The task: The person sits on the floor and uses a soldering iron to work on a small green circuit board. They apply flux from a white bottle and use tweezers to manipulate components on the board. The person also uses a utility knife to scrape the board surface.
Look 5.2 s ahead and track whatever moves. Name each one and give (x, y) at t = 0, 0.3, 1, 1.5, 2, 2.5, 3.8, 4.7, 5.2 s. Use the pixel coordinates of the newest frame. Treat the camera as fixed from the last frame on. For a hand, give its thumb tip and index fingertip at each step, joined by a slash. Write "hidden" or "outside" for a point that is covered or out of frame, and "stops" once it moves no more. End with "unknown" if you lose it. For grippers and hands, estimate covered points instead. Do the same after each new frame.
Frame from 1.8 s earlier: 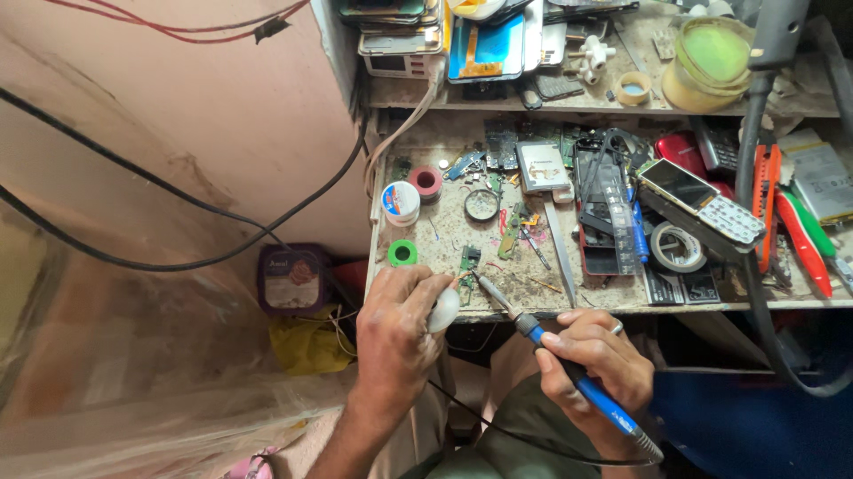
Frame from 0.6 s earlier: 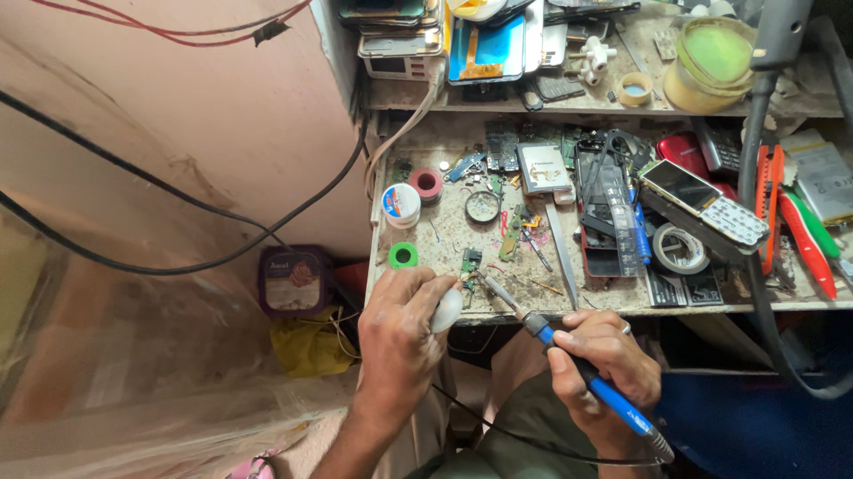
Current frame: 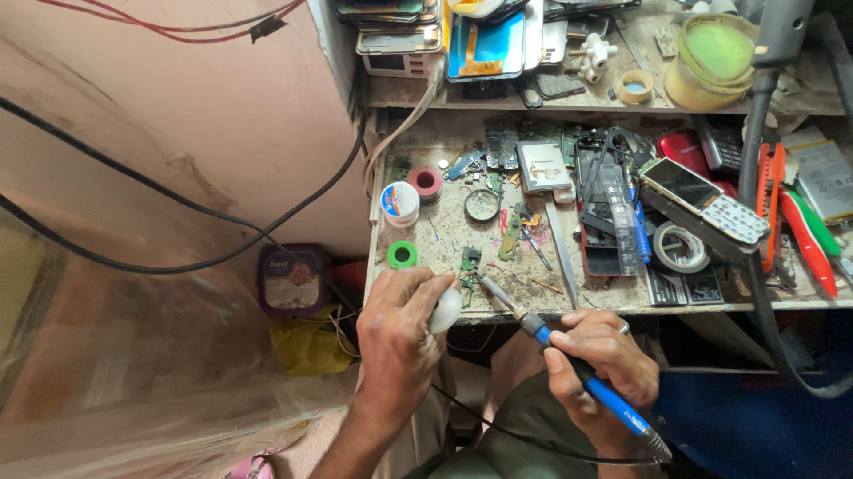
blue soldering iron: (568, 359) (566, 359) (564, 361) (565, 362) (565, 361) (564, 360) (704, 381) (528, 286) (528, 276)
round white spool of desoldering wick: (446, 310) (446, 310) (445, 312) (445, 312) (445, 312) (444, 312) hidden (533, 234) (533, 234)
left hand: (442, 316)/(449, 274) (443, 317)/(450, 275) (445, 314)/(448, 276) (446, 313)/(449, 275) (446, 312)/(447, 275) (446, 314)/(448, 276) (589, 233)/(566, 178) (464, 300)/(450, 292) (476, 289)/(461, 281)
right hand: (549, 345)/(560, 341) (549, 346)/(558, 340) (543, 349)/(553, 342) (544, 347)/(555, 343) (543, 348)/(554, 343) (546, 348)/(555, 342) (694, 394)/(705, 362) (492, 301)/(506, 287) (499, 289)/(510, 272)

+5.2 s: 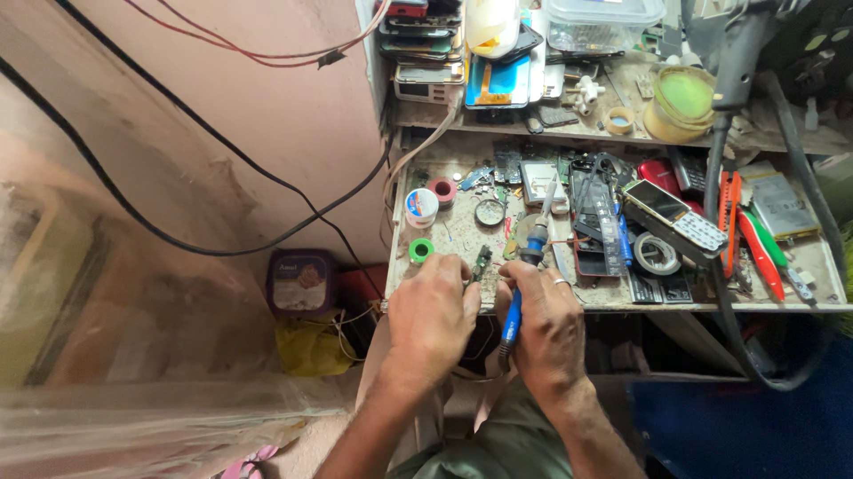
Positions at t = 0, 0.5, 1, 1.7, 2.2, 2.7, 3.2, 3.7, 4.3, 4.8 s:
blue soldering iron: (524, 273) (566, 268) (566, 270) (564, 269) (569, 273) (564, 270) (562, 272) (552, 270) (547, 263) (538, 264)
small green circuit board: (481, 263) (494, 259) (495, 263) (497, 267) (499, 272) (491, 266) (485, 263) (481, 263) (478, 264) (466, 268)
left hand: (477, 286)/(464, 279) (491, 283)/(492, 275) (494, 286)/(493, 279) (494, 290)/(495, 281) (499, 299)/(495, 285) (491, 292)/(489, 283) (487, 290)/(461, 270) (484, 288)/(452, 270) (485, 288)/(447, 259) (467, 281)/(423, 245)
right hand: (498, 285)/(509, 269) (513, 281)/(545, 267) (511, 282)/(546, 266) (510, 284)/(547, 264) (511, 286)/(552, 264) (509, 284)/(546, 259) (512, 288)/(540, 265) (508, 287)/(530, 263) (503, 285)/(527, 257) (491, 297)/(516, 264)

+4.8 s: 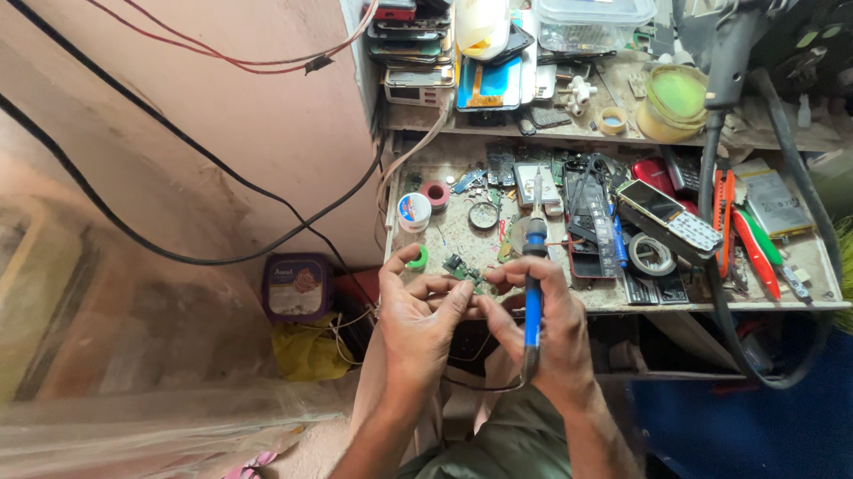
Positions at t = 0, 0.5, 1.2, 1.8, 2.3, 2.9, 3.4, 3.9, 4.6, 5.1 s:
blue soldering iron: (534, 266) (540, 276) (535, 286) (543, 278) (547, 280) (543, 280) (541, 279) (534, 288) (531, 288) (539, 285)
small green circuit board: (462, 271) (477, 283) (478, 297) (485, 302) (488, 315) (484, 318) (481, 319) stops
left hand: (464, 284)/(419, 248) (456, 285)/(428, 248) (462, 293)/(466, 282) (471, 300)/(446, 253) (482, 325)/(446, 256) (480, 325)/(476, 309) (480, 329)/(476, 313) (473, 327)/(474, 312) (471, 324)/(468, 313) (469, 323)/(467, 307)
right hand: (488, 300)/(512, 267) (495, 305)/(516, 278) (492, 313)/(512, 289) (499, 313)/(519, 286) (498, 322)/(527, 289) (495, 324)/(523, 292) (493, 322)/(519, 288) (488, 323)/(513, 295) (482, 324)/(512, 296) (486, 330)/(515, 293)

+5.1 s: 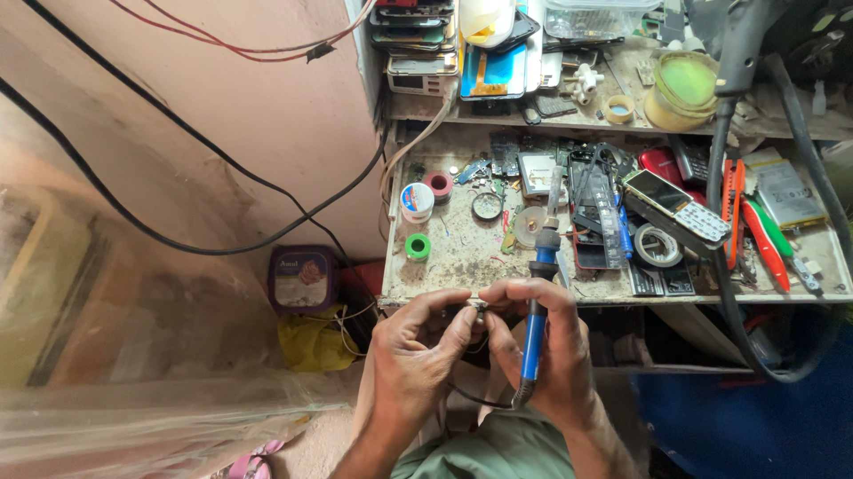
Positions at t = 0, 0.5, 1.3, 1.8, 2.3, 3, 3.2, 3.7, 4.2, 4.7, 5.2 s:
blue soldering iron: (542, 277) (538, 275) (539, 282) (599, 318) (557, 330) (565, 305) (546, 294) (535, 284) (535, 284) (541, 284) (513, 301)
small green circuit board: (477, 310) (474, 312) (476, 321) (489, 329) (491, 343) (487, 334) (479, 308) (471, 303) (474, 304) (448, 298) (371, 296)
left hand: (471, 315)/(469, 298) (475, 327)/(466, 294) (473, 330)/(451, 278) (487, 382)/(486, 374) (470, 379)/(496, 425) (478, 360)/(464, 316) (471, 329)/(478, 329) (465, 317)/(467, 321) (469, 319)/(472, 320) (443, 312)/(451, 313) (367, 300)/(375, 302)
right hand: (489, 321)/(517, 285) (487, 320)/(514, 282) (487, 325)/(515, 290) (536, 348)/(574, 318) (510, 364)/(542, 330) (505, 336)/(552, 307) (491, 326)/(530, 298) (483, 317)/(519, 290) (487, 319)/(522, 292) (488, 316)/(524, 295) (463, 331)/(498, 310)

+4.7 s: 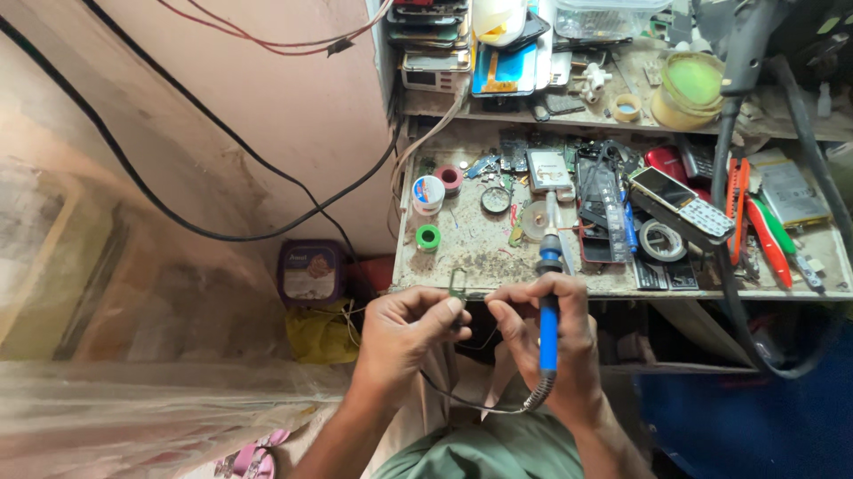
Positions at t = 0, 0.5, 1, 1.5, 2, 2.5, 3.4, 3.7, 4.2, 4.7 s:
blue soldering iron: (550, 278) (522, 294) (514, 298) (507, 296) (485, 287) (461, 287) (450, 286) (444, 284) (440, 276) (444, 276)
small green circuit board: (457, 291) (381, 289) (384, 290) (389, 290) (389, 291) (389, 291) (399, 292) (397, 290) stops
left hand: (452, 305)/(460, 307) (377, 292)/(384, 295) (382, 291)/(389, 296) (383, 290)/(389, 300) (384, 286)/(386, 302) (387, 286)/(386, 306) (398, 294)/(401, 305) (396, 291)/(400, 304) (395, 290)/(396, 305) (394, 287)/(390, 305)
right hand: (497, 309)/(533, 289) (472, 323)/(507, 303) (468, 326)/(499, 306) (462, 328)/(493, 307) (447, 316)/(469, 298) (429, 305)/(443, 299) (419, 308)/(429, 296) (414, 303)/(422, 292) stops

